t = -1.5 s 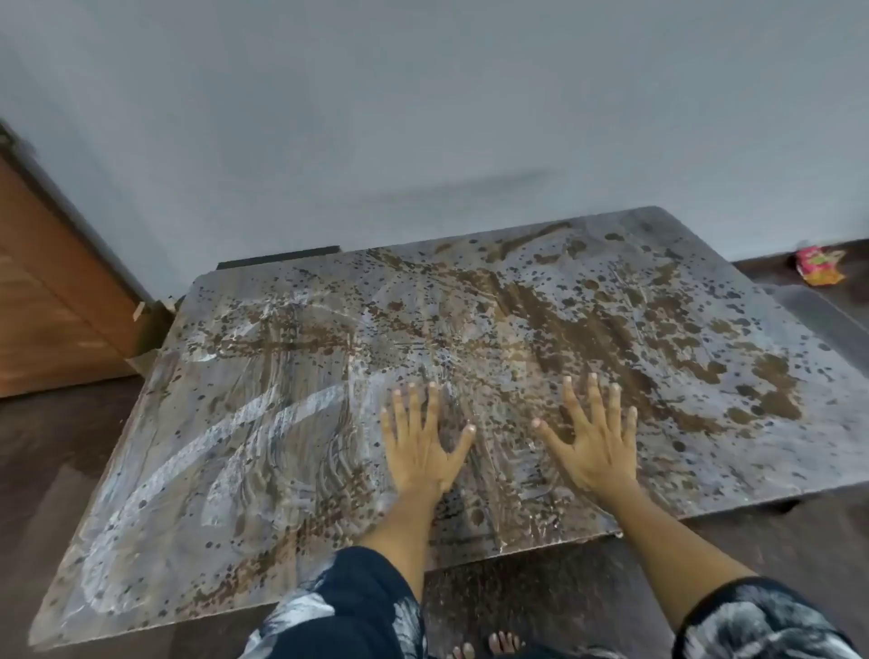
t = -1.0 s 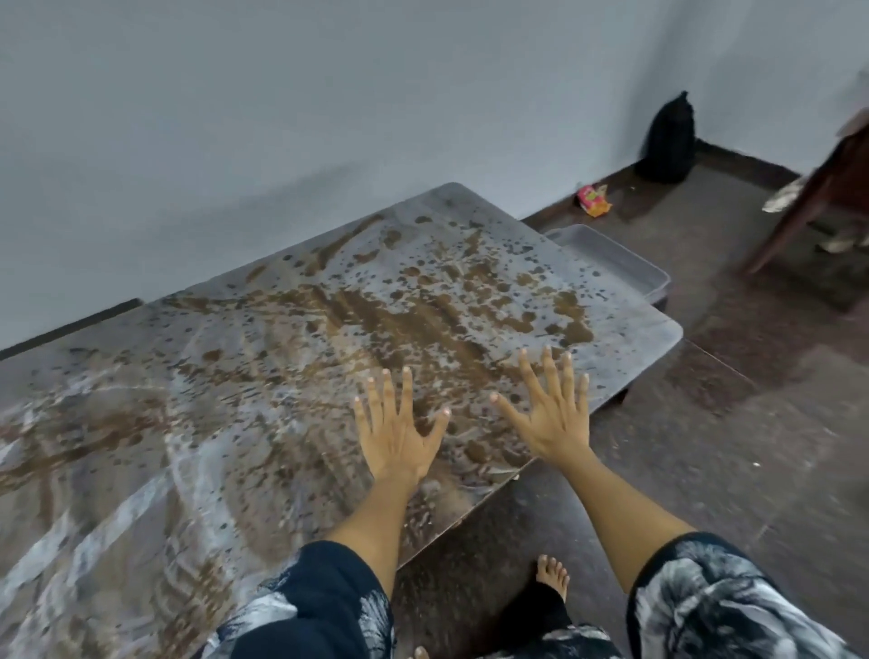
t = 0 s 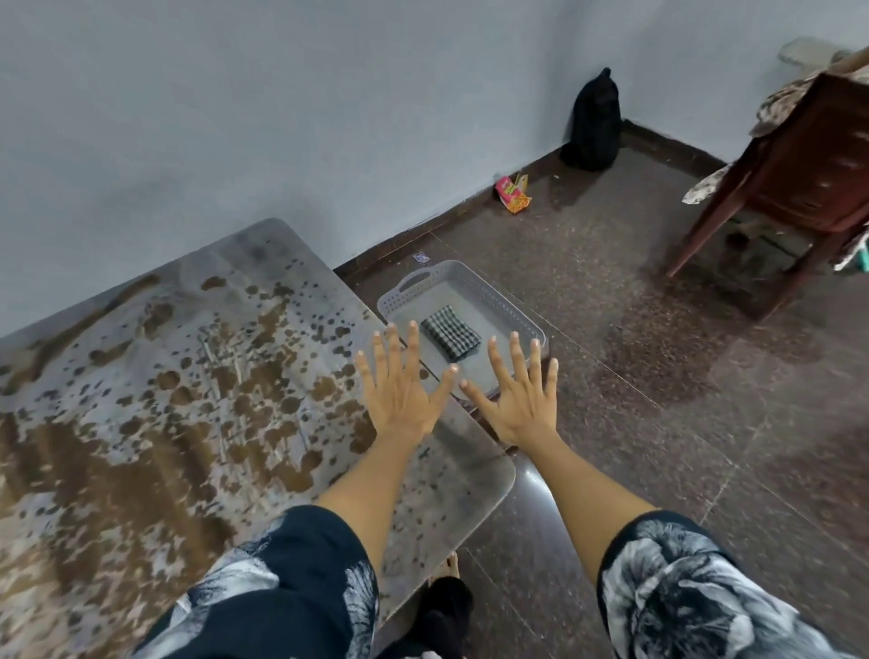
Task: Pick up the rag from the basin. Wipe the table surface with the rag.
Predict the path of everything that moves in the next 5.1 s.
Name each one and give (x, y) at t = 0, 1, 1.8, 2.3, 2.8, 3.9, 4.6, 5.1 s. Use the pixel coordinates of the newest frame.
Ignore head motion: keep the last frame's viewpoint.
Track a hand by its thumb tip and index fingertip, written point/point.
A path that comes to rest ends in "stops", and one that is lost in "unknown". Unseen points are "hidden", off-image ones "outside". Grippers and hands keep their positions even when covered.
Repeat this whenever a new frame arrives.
black and white checkered rag: (451, 333) (448, 334) (429, 277) (312, 292) (93, 605) outside outside outside
left hand: (454, 364)/(407, 318) (442, 330)/(433, 335) (418, 263)/(404, 275) (287, 273)/(264, 295) (4, 633)/outside outside unknown
right hand: (464, 382)/(494, 334) (459, 326)/(465, 323) (438, 251)/(427, 275) (313, 264)/(315, 277) (68, 564)/(96, 577) outside unknown

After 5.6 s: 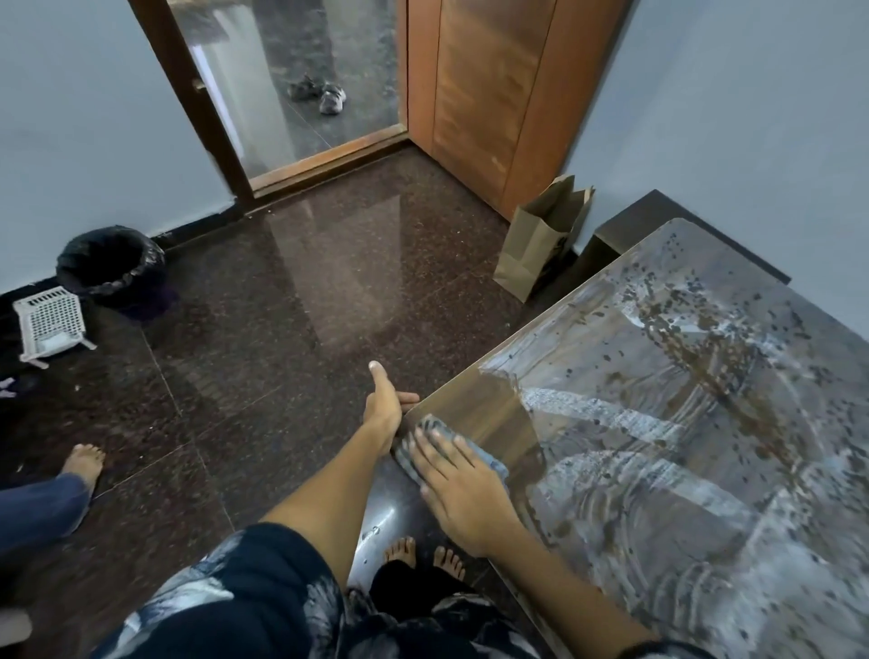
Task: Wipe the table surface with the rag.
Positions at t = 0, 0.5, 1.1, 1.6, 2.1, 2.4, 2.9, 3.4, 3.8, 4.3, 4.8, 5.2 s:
black and white checkered rag: (445, 452) (462, 444) (492, 410) (507, 405) (521, 389) (580, 349) (565, 369) (555, 344) (609, 307) (662, 319) (665, 335) (586, 317)
left hand: (373, 361)/(425, 401) (393, 357)/(432, 394) (426, 336)/(454, 375) (437, 328)/(467, 370) (452, 325)/(482, 365) (482, 305)/(506, 337) (482, 307)/(501, 339) (531, 280)/(539, 324) (535, 273)/(552, 307) (546, 265)/(555, 304) (551, 272)/(555, 302) (563, 262)/(561, 305)
right hand: (424, 485)/(415, 447) (434, 465)/(428, 430) (476, 436)/(468, 405) (491, 431)/(478, 401) (496, 408)/(489, 379) (571, 360)/(573, 335) (552, 380)/(563, 370) (541, 359)/(551, 348) (587, 299)/(607, 290) (642, 311)/(673, 309) (649, 331)/(672, 325) (569, 328)/(572, 307)

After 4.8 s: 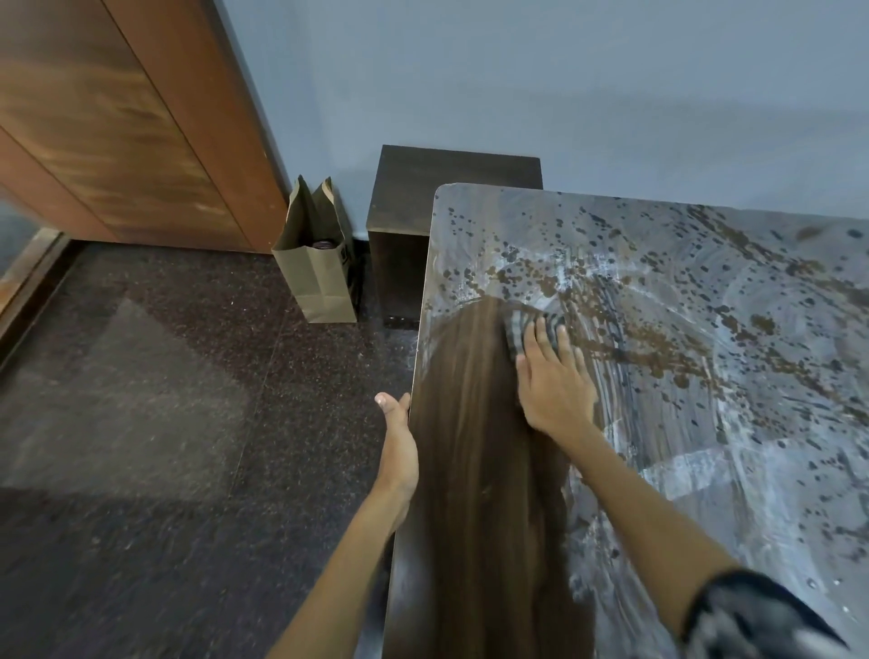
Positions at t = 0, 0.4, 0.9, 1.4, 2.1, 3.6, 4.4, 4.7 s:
black and white checkered rag: (536, 340) (458, 392) (456, 326) (533, 291) (524, 259) (458, 244) (493, 208) (451, 203)
left hand: (385, 393)/(409, 388) (391, 378)/(418, 387) (387, 375)/(436, 380) (395, 341)/(424, 352) (403, 290)/(420, 304) (432, 244)/(430, 247) (456, 249)/(425, 242) (458, 250)/(426, 243)
right hand: (522, 351)/(531, 320) (454, 425)/(434, 389) (435, 339)/(432, 305) (518, 301)/(527, 273) (508, 263)/(517, 239) (446, 256)/(440, 230) (490, 220)/(491, 196) (436, 212)/(429, 188)

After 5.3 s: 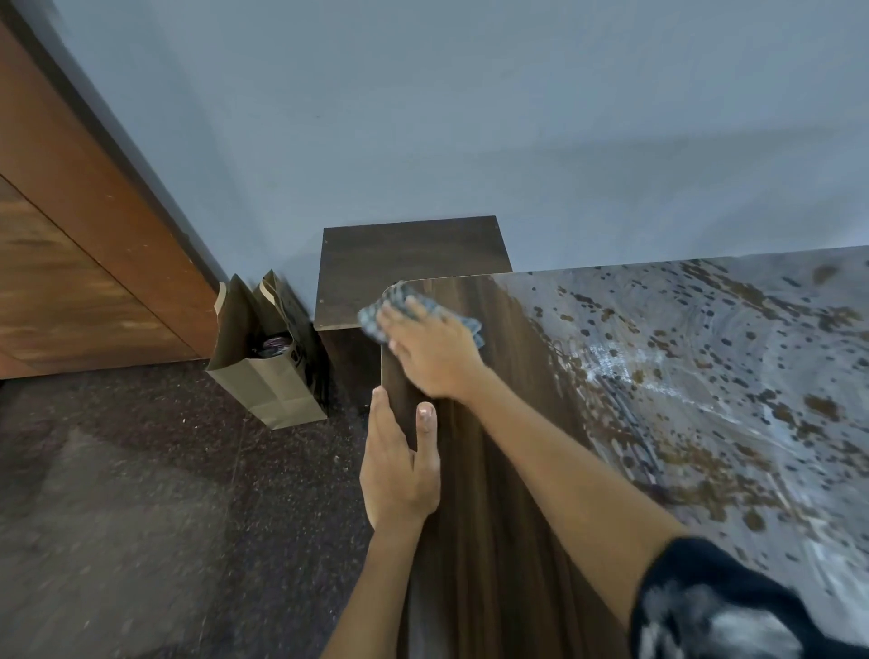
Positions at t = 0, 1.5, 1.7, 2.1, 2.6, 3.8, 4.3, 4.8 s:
black and white checkered rag: (410, 319) (587, 391) (531, 384) (614, 459) (598, 592) outside outside outside
left hand: (426, 409)/(377, 380) (429, 416)/(383, 391) (439, 459)/(391, 418) (431, 534)/(395, 472) (432, 583)/(395, 513) outside outside outside
right hand: (395, 335)/(384, 302) (572, 414)/(570, 379) (501, 390)/(499, 355) (599, 487)/(591, 449) (602, 644)/(575, 582) outside outside outside

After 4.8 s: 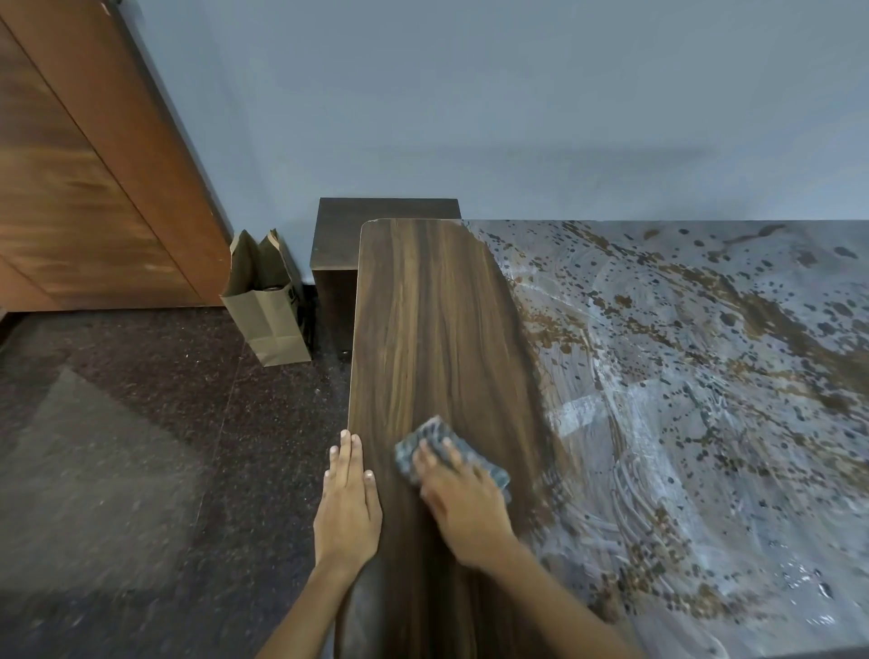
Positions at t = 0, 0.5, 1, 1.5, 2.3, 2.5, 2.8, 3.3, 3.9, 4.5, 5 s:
black and white checkered rag: (443, 458) (514, 441) (573, 477) (565, 624) (675, 550) (620, 618) (698, 581) (618, 536) (591, 480) (600, 455) (558, 411)
left hand: (368, 469)/(351, 436) (370, 502)/(348, 468) (378, 551)/(349, 517) (391, 588)/(358, 553) (480, 611)/(453, 564) (512, 605)/(495, 553) (537, 566)/(520, 519) (509, 473)/(492, 434) (503, 436)/(489, 401) (505, 439)/(491, 405) (502, 424)/(493, 391)
right hand: (425, 484)/(412, 453) (494, 455)/(488, 421) (566, 499)/(549, 462) outside/(544, 642) (668, 577)/(651, 528) (615, 654)/(578, 598) (717, 620)/(667, 561) (629, 591)/(594, 559) (596, 524)/(566, 492) (606, 478)/(577, 443) (556, 435)/(530, 406)

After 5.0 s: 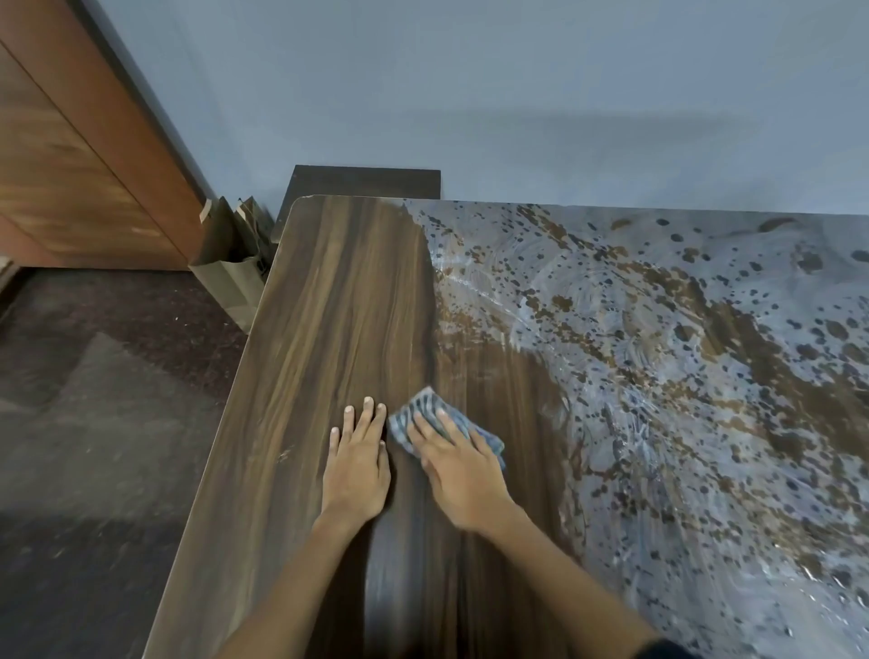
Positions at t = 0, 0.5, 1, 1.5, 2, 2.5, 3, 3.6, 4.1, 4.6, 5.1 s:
black and white checkered rag: (437, 428) (485, 329) (520, 307) (502, 314) (468, 310) (454, 262) (454, 233) (443, 208) (435, 202) (476, 227) (472, 253)
left hand: (378, 436)/(378, 398) (389, 379)/(385, 347) (392, 347)/(391, 318) (402, 307)/(398, 282) (407, 282)/(398, 260) (405, 270)/(397, 246) (404, 257)/(397, 237) (404, 250)/(392, 232) (400, 252)/(392, 238) (399, 265)/(402, 256) (397, 264)/(403, 245)
right hand: (427, 455)/(409, 420) (466, 340)/(465, 306) (511, 319)/(512, 293) (499, 334)/(492, 312) (462, 333)/(449, 310) (445, 280)/(431, 256) (441, 242)/(434, 215) (431, 214)/(427, 187) (416, 207)/(416, 178) (477, 241)/(469, 217) (467, 275)/(461, 259)

